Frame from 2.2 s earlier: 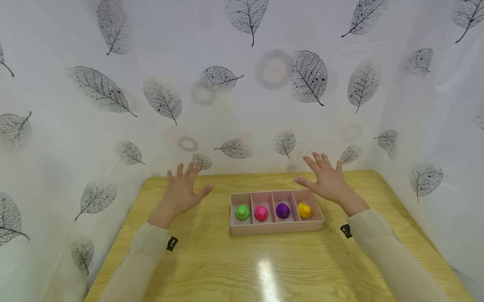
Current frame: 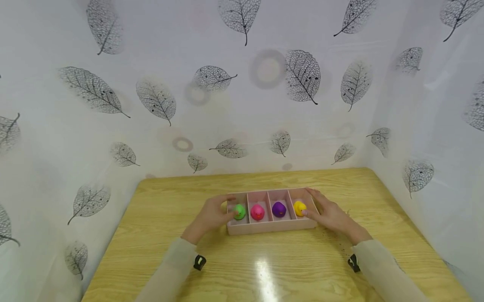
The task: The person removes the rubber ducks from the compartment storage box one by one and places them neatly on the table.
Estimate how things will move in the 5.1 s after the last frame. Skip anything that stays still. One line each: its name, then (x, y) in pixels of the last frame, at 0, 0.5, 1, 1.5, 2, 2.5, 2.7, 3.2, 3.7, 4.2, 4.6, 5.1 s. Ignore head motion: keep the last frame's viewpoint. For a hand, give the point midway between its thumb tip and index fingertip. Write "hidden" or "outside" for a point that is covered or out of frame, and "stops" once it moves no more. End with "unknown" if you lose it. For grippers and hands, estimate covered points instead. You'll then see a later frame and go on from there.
green rubber duck: (239, 211) (239, 211) (239, 211) (240, 212) (240, 212) (240, 211) (240, 209) (236, 202) (226, 194) (215, 194) (210, 198) (206, 200)
left hand: (237, 206) (239, 210) (240, 212) (239, 213) (241, 213) (241, 213) (241, 210) (236, 204) (227, 197) (216, 196) (208, 198) (206, 201)

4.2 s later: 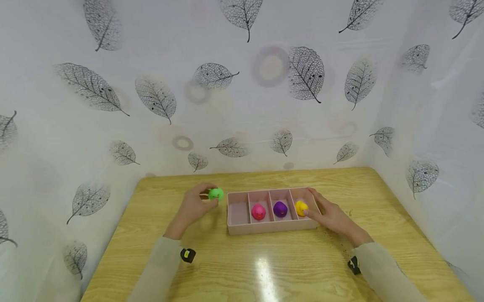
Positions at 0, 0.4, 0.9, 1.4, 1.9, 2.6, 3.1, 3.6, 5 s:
green rubber duck: (216, 194) (210, 198) (207, 200) (204, 204) (202, 208) stops
left hand: (217, 195) (209, 197) (206, 200) (203, 204) (201, 207) (202, 210) (201, 209) (205, 199) (243, 203)

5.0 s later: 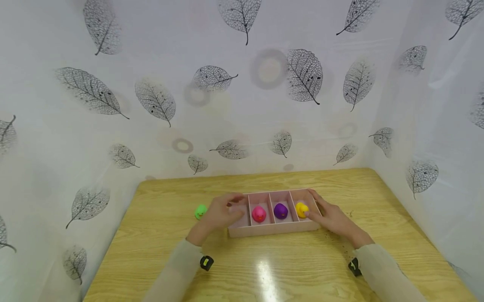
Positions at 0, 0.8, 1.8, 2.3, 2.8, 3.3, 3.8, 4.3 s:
pink rubber duck: (259, 215) (259, 215) (258, 215) (259, 213) (260, 214) (260, 212) (258, 205) (255, 200)
left hand: (243, 205) (260, 211) (262, 212) (262, 215) (263, 217) (263, 213) (261, 210) (257, 205)

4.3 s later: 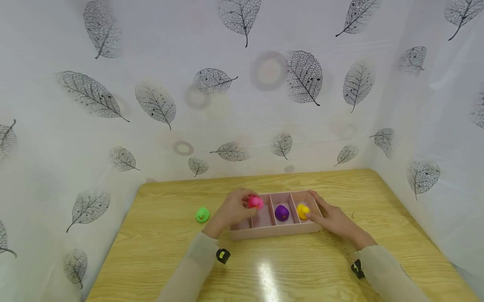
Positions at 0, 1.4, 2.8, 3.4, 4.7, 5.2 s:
pink rubber duck: (256, 202) (225, 200) (190, 204) (183, 208) (184, 215) (184, 216)
left hand: (258, 207) (227, 202) (191, 204) (184, 207) (185, 213) (185, 214)

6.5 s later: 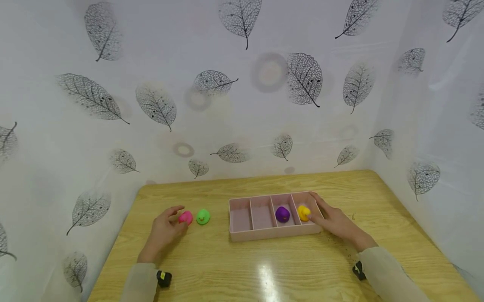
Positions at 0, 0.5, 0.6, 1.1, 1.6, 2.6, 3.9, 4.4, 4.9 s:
left hand: (184, 214) (200, 204) (205, 202) (223, 201) (242, 201) (279, 209) (287, 215) stops

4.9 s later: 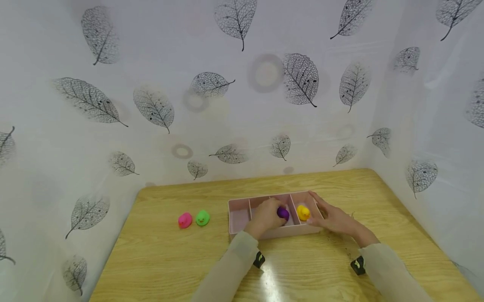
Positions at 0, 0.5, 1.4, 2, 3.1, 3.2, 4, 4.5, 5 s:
purple rubber duck: (283, 213) (283, 214) (284, 212) (282, 205) (260, 196) (259, 195) (239, 192) (225, 193) (209, 195)
left hand: (286, 216) (286, 217) (288, 215) (287, 207) (263, 196) (261, 195) (241, 192) (228, 192) (209, 196)

